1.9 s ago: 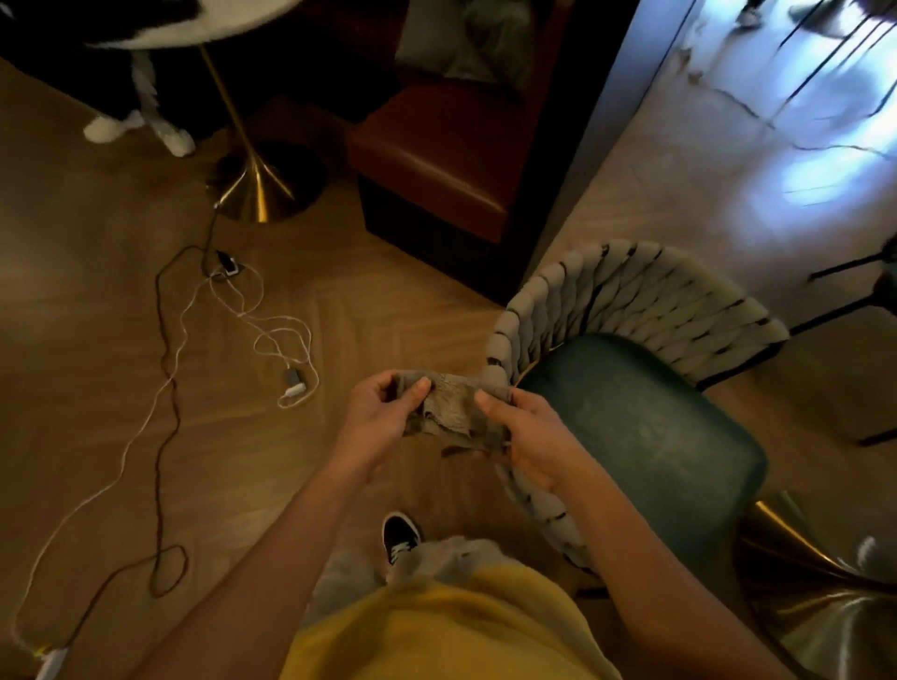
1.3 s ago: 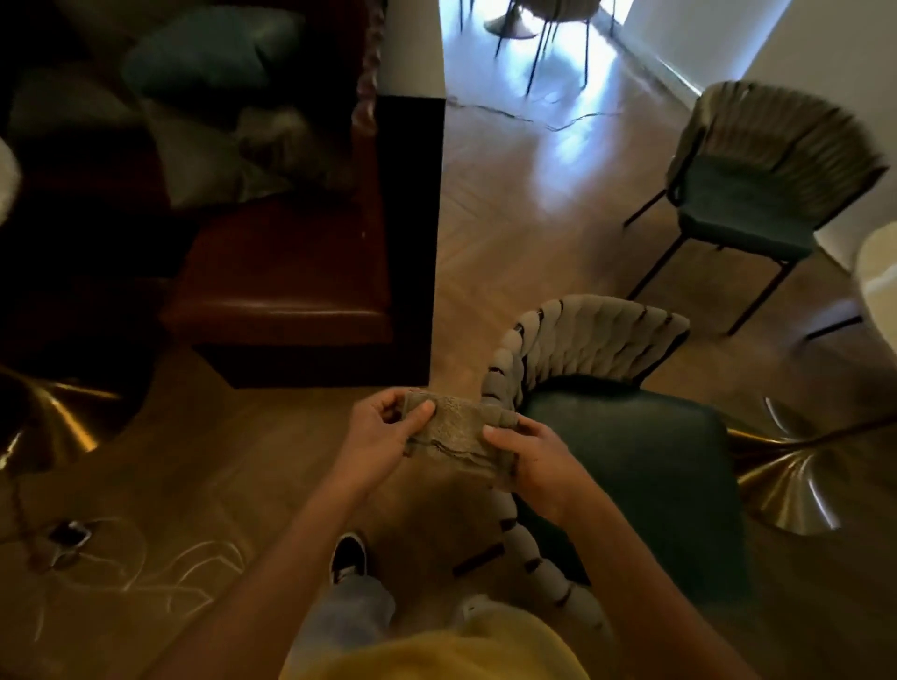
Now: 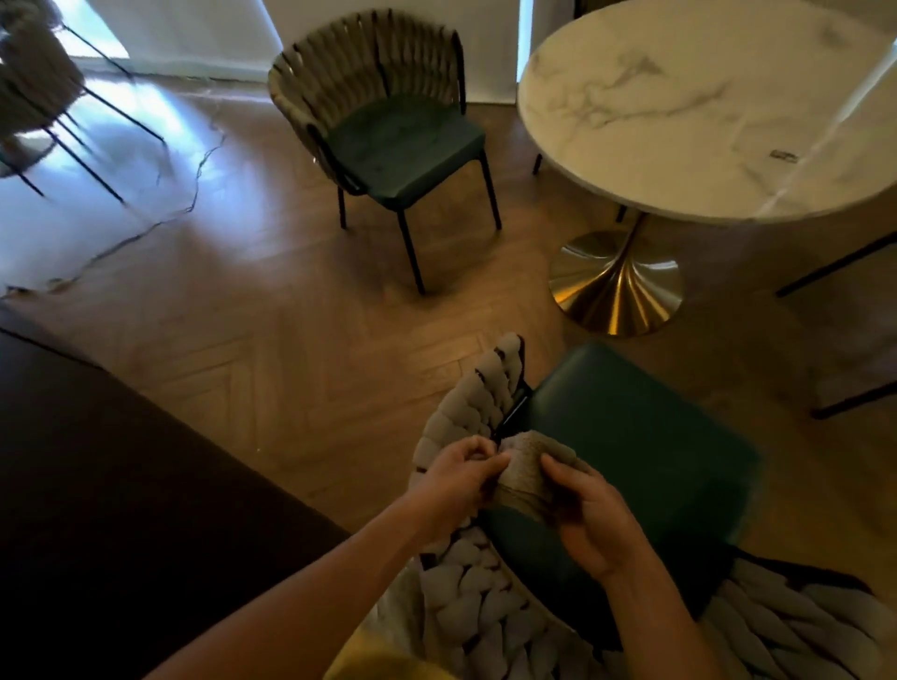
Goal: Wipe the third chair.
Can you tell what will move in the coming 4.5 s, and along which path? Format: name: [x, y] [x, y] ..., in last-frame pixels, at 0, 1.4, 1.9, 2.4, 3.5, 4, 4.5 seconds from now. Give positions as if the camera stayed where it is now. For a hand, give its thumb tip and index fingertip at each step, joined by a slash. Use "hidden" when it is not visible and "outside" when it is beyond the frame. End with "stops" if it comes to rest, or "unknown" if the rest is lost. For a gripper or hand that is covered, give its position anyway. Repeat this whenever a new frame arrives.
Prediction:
gray-brown cleaning cloth: [530, 472] [374, 175] [403, 149] [391, 190] [400, 175] [386, 179] [468, 123]
left hand: [506, 458]/[504, 465] [365, 168]/[375, 170] [379, 160]/[382, 162] [384, 187]/[371, 188] [376, 195]/[364, 193] [378, 186]/[365, 185] [379, 184]/[360, 182]
right hand: [541, 461]/[517, 442] [368, 161]/[371, 169] [398, 154]/[397, 146] [392, 197]/[392, 182] [408, 177]/[399, 166] [391, 183]/[384, 175] [470, 124]/[469, 121]

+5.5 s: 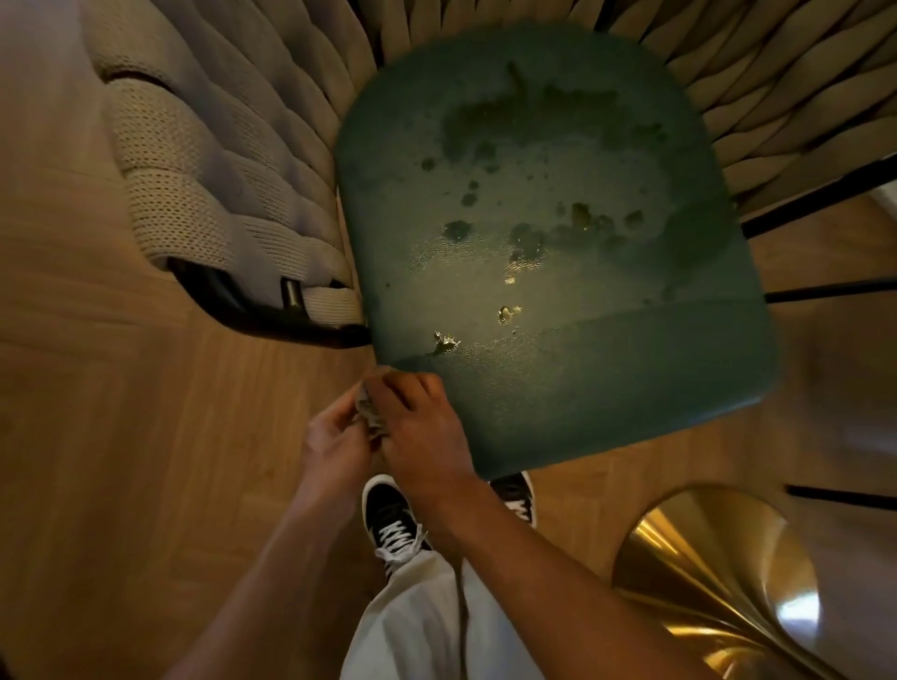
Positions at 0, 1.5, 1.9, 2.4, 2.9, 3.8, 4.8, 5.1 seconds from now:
gray-brown cleaning cloth: [371, 407] [419, 391] [467, 360] [731, 259] [439, 359] [731, 250] [388, 364] [518, 302]
left hand: [373, 418]/[389, 383] [442, 416]/[400, 359] [450, 401]/[411, 348] [514, 424]/[429, 343] [395, 378]/[378, 350] [522, 400]/[454, 325] [398, 394]/[408, 366] [465, 370]/[435, 331]
right hand: [373, 439]/[367, 388] [437, 402]/[412, 378] [492, 370]/[460, 342] [747, 283]/[731, 247] [464, 381]/[434, 341] [747, 268]/[732, 240] [399, 367]/[381, 345] [537, 322]/[511, 277]

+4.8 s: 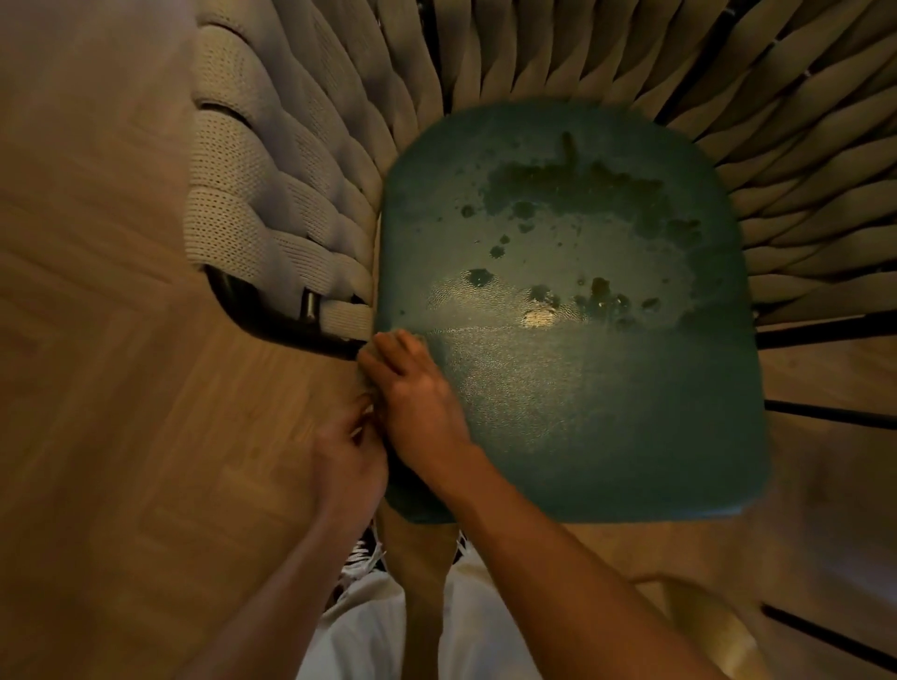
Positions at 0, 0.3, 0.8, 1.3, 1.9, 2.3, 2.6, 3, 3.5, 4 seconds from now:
gray-brown cleaning cloth: [373, 383] [510, 354] [757, 342] [516, 338] [481, 336] [731, 330] [729, 323] [496, 322] [452, 327] [723, 299]
left hand: [374, 413]/[389, 389] [442, 407]/[425, 362] [448, 396]/[425, 348] [431, 393]/[408, 346] [435, 387]/[417, 342] [461, 394]/[433, 333] [458, 390]/[430, 335] [434, 391]/[406, 344] [405, 377]/[401, 341] [410, 359]/[413, 322]
right hand: [381, 388]/[371, 363] [524, 377]/[509, 329] [760, 365]/[755, 324] [523, 362]/[518, 311] [501, 362]/[485, 317] [743, 365]/[738, 320] [734, 345]/[730, 309] [506, 351]/[502, 294] [476, 355]/[452, 311] [733, 321]/[727, 287]

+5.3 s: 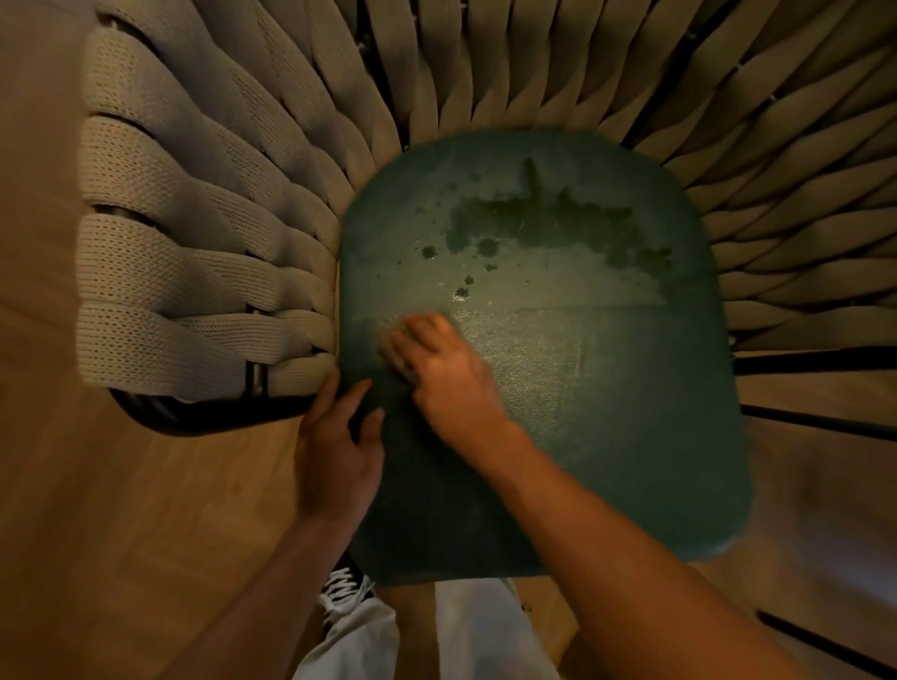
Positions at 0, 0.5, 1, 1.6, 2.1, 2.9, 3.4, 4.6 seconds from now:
gray-brown cleaning cloth: [395, 351] [707, 302] [558, 311] [386, 333] [701, 275] [341, 323] [492, 286] [319, 290]
left hand: [375, 407]/[363, 373] [421, 395]/[377, 342] [423, 400]/[382, 343] [415, 420]/[378, 368] [420, 356]/[377, 304] [372, 374]/[340, 336] [400, 340]/[365, 302] [365, 361]/[369, 343]
right hand: [422, 369]/[397, 336] [722, 324]/[703, 296] [567, 341]/[560, 295] [406, 362]/[382, 323] [719, 307]/[701, 271] [355, 340]/[339, 309] [518, 309]/[488, 273] [338, 283]/[324, 266]

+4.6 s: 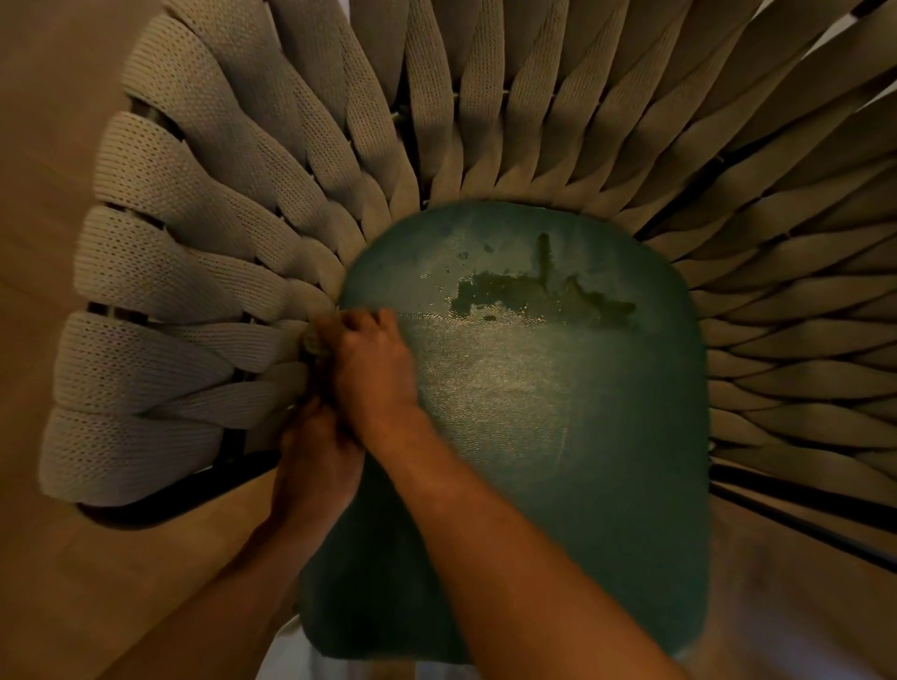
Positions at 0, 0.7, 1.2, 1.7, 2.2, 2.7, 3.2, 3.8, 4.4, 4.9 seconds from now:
gray-brown cleaning cloth: [317, 345] [646, 344] [612, 340] [331, 325] [592, 327] [672, 325] [354, 311] [547, 308] [625, 302] [354, 285]
left hand: [351, 422]/[358, 401] [421, 416]/[376, 350] [422, 412]/[375, 343] [394, 414]/[352, 382] [425, 389]/[385, 321] [423, 383]/[382, 314] [368, 369]/[352, 324] [409, 350]/[366, 303] [410, 352]/[364, 299] [391, 355]/[372, 334]
right hand: [337, 341]/[325, 319] [660, 375]/[651, 336] [621, 363]/[613, 329] [347, 327]/[337, 308] [611, 353]/[599, 316] [679, 348]/[676, 314] [372, 323]/[363, 297] [563, 333]/[551, 293] [632, 325]/[630, 286] [362, 292]/[359, 258]

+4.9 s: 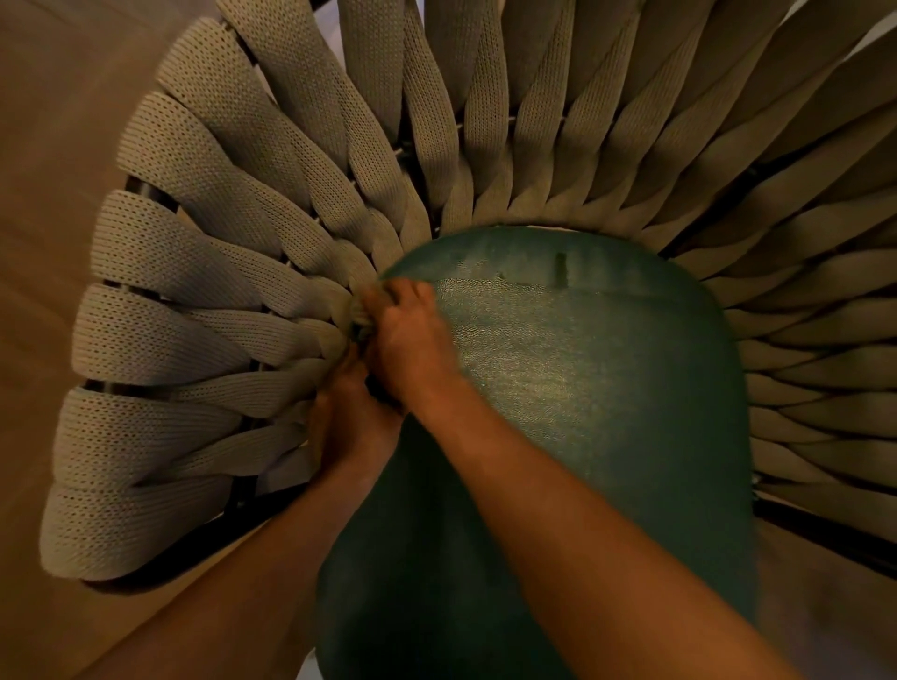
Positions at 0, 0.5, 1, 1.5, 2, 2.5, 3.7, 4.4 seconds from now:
gray-brown cleaning cloth: [364, 320] [549, 306] [657, 304] [416, 290] [645, 276] [455, 336] outside hidden
left hand: [404, 388]/[385, 366] [437, 372]/[419, 305] [441, 365]/[423, 301] [437, 368]/[415, 314] [438, 368]/[419, 307] [396, 447]/[384, 393] [382, 625]/[384, 547] unknown
right hand: [372, 327]/[370, 292] [566, 340]/[559, 292] [661, 333]/[664, 290] [428, 324]/[406, 277] [659, 314]/[655, 268] [469, 376]/[449, 314] outside unknown

